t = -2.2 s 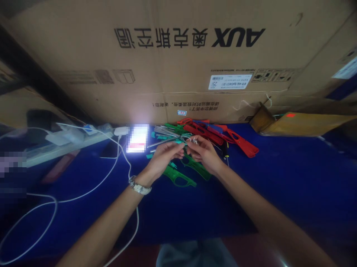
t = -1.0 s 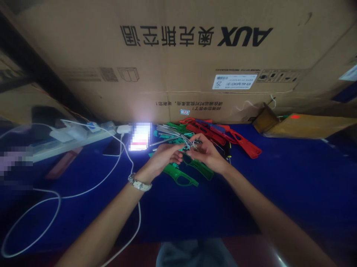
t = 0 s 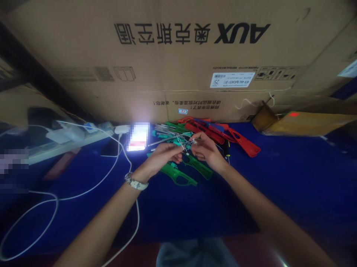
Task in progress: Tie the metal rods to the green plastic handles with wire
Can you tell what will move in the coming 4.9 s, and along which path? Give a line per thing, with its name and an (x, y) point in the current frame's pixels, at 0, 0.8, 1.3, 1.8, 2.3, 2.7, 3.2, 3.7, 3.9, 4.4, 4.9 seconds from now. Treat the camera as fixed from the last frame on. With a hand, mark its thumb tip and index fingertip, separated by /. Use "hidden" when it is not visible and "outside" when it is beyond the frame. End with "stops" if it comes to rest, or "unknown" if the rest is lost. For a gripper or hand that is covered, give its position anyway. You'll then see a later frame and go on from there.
teal-capped metal part with wires: (185, 145) (183, 143) (176, 140) (176, 145) (179, 143) (182, 142) (182, 143) (181, 144) (182, 145) (185, 152) (189, 153)
green plastic handle shell: (200, 168) (200, 168) (200, 168) (200, 168) (200, 168) (200, 168) (200, 168) (200, 168) (200, 168) (200, 168) (207, 162)
left hand: (186, 148)/(182, 154) (185, 142)/(182, 150) (183, 143)/(181, 144) (182, 153)/(183, 150) (182, 149)/(184, 153) (186, 146)/(180, 159) (185, 149)/(184, 152) (188, 152)/(183, 152) (189, 152)/(185, 154) (194, 158)/(188, 162) (196, 157)/(191, 162)
right hand: (190, 148)/(193, 142) (182, 153)/(186, 150) (187, 144)/(188, 150) (188, 151)/(190, 158) (192, 152)/(194, 158) (191, 150)/(195, 159) (192, 149)/(197, 157) (191, 149)/(194, 156) (189, 147)/(192, 157) (193, 155)/(193, 156) (205, 162)/(197, 159)

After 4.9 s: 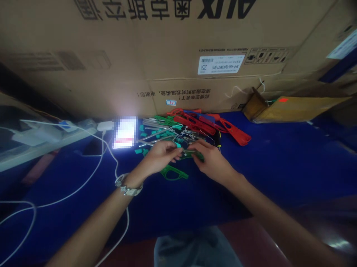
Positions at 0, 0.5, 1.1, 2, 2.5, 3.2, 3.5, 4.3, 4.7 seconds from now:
teal-capped metal part with wires: (178, 146) (184, 146) (183, 147) (178, 147) (169, 149) (169, 149) (167, 145) (169, 143) (178, 143)
green plastic handle shell: (194, 155) (201, 157) (198, 157) (190, 161) (187, 165) (182, 161) (181, 159) (184, 155) (192, 155)
left hand: (185, 150)/(181, 155) (190, 150)/(186, 156) (187, 149)/(186, 156) (181, 148)/(180, 153) (172, 151)/(174, 147) (167, 149)/(175, 147) (167, 148)/(173, 145) (171, 147)/(174, 145) (178, 146)/(182, 145)
right hand: (195, 154)/(187, 153) (206, 153)/(198, 154) (200, 154)/(198, 154) (197, 153)/(192, 150) (194, 159)/(188, 156) (194, 159)/(189, 155) (196, 159)/(189, 154) (199, 152)/(190, 148) (205, 152)/(196, 146)

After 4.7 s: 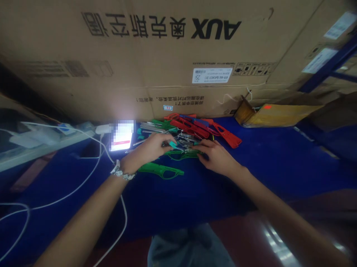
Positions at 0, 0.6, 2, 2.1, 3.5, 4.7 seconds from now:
teal-capped metal part with wires: (173, 145) (170, 147) (169, 147) (169, 147) (172, 150) (165, 148)
green plastic handle shell: (186, 155) (181, 156) (178, 154) (179, 154) (185, 155) (176, 153)
left hand: (173, 148)/(177, 147) (171, 149)/(174, 148) (168, 150)/(170, 151) (169, 150)/(171, 150) (171, 151)/(175, 149) (161, 149)/(166, 147)
right hand: (199, 154)/(191, 149) (187, 160)/(184, 154) (182, 155)/(181, 158) (186, 154)/(184, 156) (198, 153)/(196, 151) (181, 153)/(179, 150)

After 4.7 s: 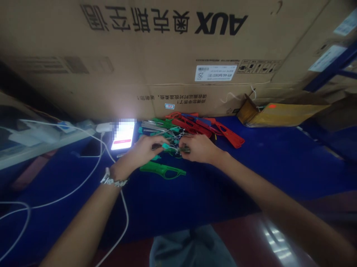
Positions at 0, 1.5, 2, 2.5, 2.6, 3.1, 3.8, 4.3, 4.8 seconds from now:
teal-capped metal part with wires: (167, 147) (161, 142) (163, 146) (158, 144) (160, 147) (164, 144) (164, 139) (164, 143) (165, 142)
left hand: (163, 148)/(168, 146) (158, 143)/(163, 141) (162, 148)/(166, 147) (162, 150)/(162, 148) (162, 153)/(162, 152) (164, 149)/(163, 151) (178, 151)/(171, 143) (175, 154)/(170, 150) (175, 152)/(171, 149)
right hand: (183, 153)/(181, 149) (179, 146)/(176, 144) (184, 151)/(181, 150) (183, 151)/(179, 149) (184, 152)/(178, 151) (184, 151)/(180, 150) (184, 150)/(182, 147) (184, 153)/(179, 151) (183, 152)/(178, 151)

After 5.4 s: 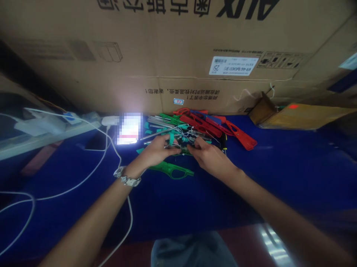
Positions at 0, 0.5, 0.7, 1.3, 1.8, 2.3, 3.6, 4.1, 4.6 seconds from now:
teal-capped metal part with wires: (172, 139) (173, 137) (173, 138) (173, 140) (173, 140) (177, 149) (177, 148) (179, 145) (180, 145)
left hand: (181, 151)/(177, 146) (182, 147)/(177, 147) (180, 146)/(176, 146) (182, 148)/(178, 148) (183, 148)/(179, 148) (179, 145)/(178, 147) (175, 149)/(180, 150) (173, 144)/(181, 142) (179, 144)/(183, 144)
right hand: (192, 151)/(187, 148) (196, 160)/(187, 146) (194, 159)/(187, 147) (195, 156)/(189, 148) (193, 149)/(189, 148) (184, 156)/(184, 155) (186, 151)/(186, 151) stops

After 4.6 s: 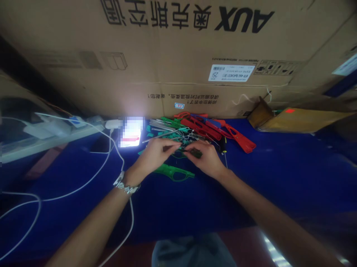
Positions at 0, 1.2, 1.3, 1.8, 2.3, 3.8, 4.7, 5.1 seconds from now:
teal-capped metal part with wires: (181, 148) (179, 150) (179, 150) (179, 154) (181, 154) (180, 153) (180, 154) (157, 153)
green plastic handle shell: (184, 152) (184, 155) (185, 155) (184, 156) (185, 155) (184, 155) (184, 154) (174, 155)
left hand: (180, 147)/(183, 147) (181, 153)/(182, 146) (182, 154)/(182, 149) (181, 156)/(183, 153) (181, 153)/(180, 152) (179, 156)/(181, 153) (179, 158)/(180, 159) (166, 160)/(166, 151)
right hand: (185, 153)/(185, 152) (185, 154)/(185, 152) (185, 155)/(185, 150) (186, 158)/(185, 157) (188, 157)/(188, 157) (191, 157)/(185, 151) (185, 154)/(185, 149) (181, 153)/(184, 148)

